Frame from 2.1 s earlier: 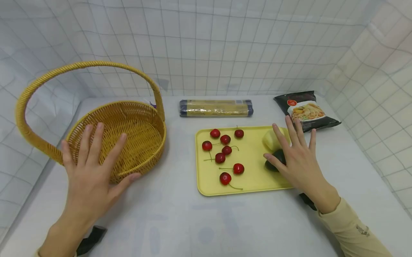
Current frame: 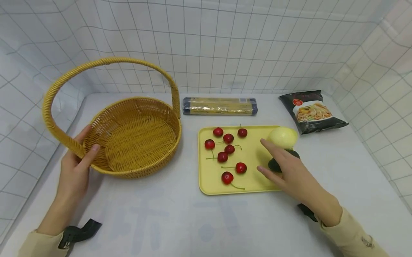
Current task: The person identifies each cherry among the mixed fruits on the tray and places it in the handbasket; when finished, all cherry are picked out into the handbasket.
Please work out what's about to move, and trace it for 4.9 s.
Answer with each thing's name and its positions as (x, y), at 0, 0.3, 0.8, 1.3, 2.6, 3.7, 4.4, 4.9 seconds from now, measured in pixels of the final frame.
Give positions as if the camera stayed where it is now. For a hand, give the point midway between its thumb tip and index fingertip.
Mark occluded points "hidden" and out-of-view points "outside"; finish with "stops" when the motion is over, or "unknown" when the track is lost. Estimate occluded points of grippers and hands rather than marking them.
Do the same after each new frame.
yellow wicker basket: (131, 132) (138, 134) (143, 135) stops
red cherry: (241, 168) (241, 168) (241, 168) (239, 167) (210, 139) (155, 148) stops
left hand: (89, 136) (95, 138) (101, 139) stops
right hand: (253, 154) (245, 163) (231, 165) (231, 168) (202, 141) (193, 132) (214, 125) (207, 135)

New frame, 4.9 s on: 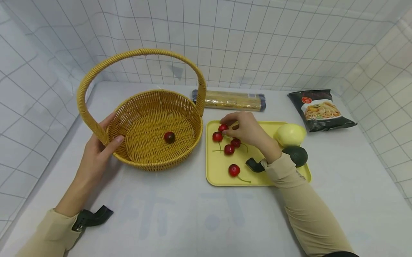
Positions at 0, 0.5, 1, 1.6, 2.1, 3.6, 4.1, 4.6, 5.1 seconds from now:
red cherry: (223, 128) (224, 129) (220, 119) (195, 138) (177, 124) stops
dark red cherry: (251, 127) (251, 127) (251, 127) (251, 127) (251, 127) (251, 127) (248, 128) (243, 129) (232, 121)
right hand: (216, 129) (215, 130) (211, 121) (186, 140) (195, 127) (237, 116) (238, 125) (235, 131) (224, 123)

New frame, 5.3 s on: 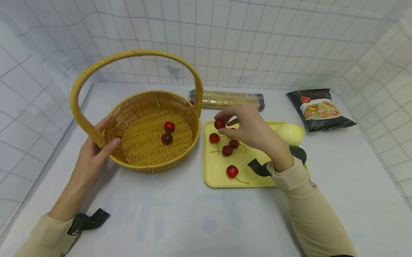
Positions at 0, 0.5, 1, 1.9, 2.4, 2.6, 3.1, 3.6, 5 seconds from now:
dark red cherry: (220, 124) (194, 141) (187, 142) (168, 146) stops
red cherry: (233, 133) (233, 133) (233, 133) (233, 133) (233, 133) (232, 133) (232, 130) (232, 120) (186, 144)
right hand: (210, 127) (186, 143) (184, 141) (217, 121) (223, 123) (224, 126) (223, 132) (223, 123) (179, 146)

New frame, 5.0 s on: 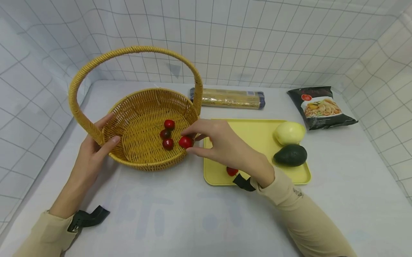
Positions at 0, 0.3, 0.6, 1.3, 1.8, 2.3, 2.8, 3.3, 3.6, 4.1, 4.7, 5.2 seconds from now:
red cherry: (186, 142) (182, 146) (184, 142) (181, 133) stops
red cherry: (214, 136) (214, 136) (214, 136) (214, 136) (214, 136) (213, 136) (212, 137) (212, 130) (209, 124) (191, 135) (188, 136) (179, 142)
right hand: (179, 144) (174, 149) (184, 135) (210, 121) (211, 123) (206, 134) (204, 138) (205, 131) (202, 125) (183, 137) (189, 130) (210, 118)

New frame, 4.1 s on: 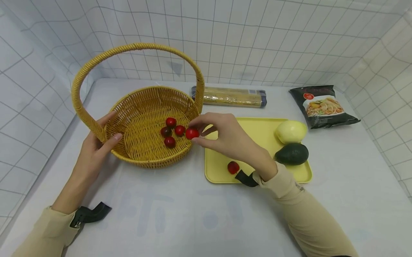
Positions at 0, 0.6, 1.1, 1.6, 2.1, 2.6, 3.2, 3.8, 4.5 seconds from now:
red cherry: (192, 133) (190, 134) (181, 140) stops
dark red cherry: (235, 140) (235, 140) (235, 140) (235, 140) (235, 140) (232, 142) (232, 138) (219, 128) (195, 131)
right hand: (185, 135) (190, 128) (211, 116) (226, 119) (229, 131) (227, 138) (223, 140) (211, 130) (186, 133)

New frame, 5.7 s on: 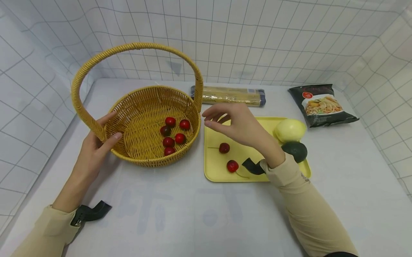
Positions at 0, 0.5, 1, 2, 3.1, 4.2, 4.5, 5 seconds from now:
dark red cherry: (224, 148) (224, 148) (224, 148) (222, 132) (193, 133) (178, 147) stops
right hand: (198, 121) (207, 127) (213, 138) (212, 134) (185, 135) (192, 134) (198, 131) (207, 145)

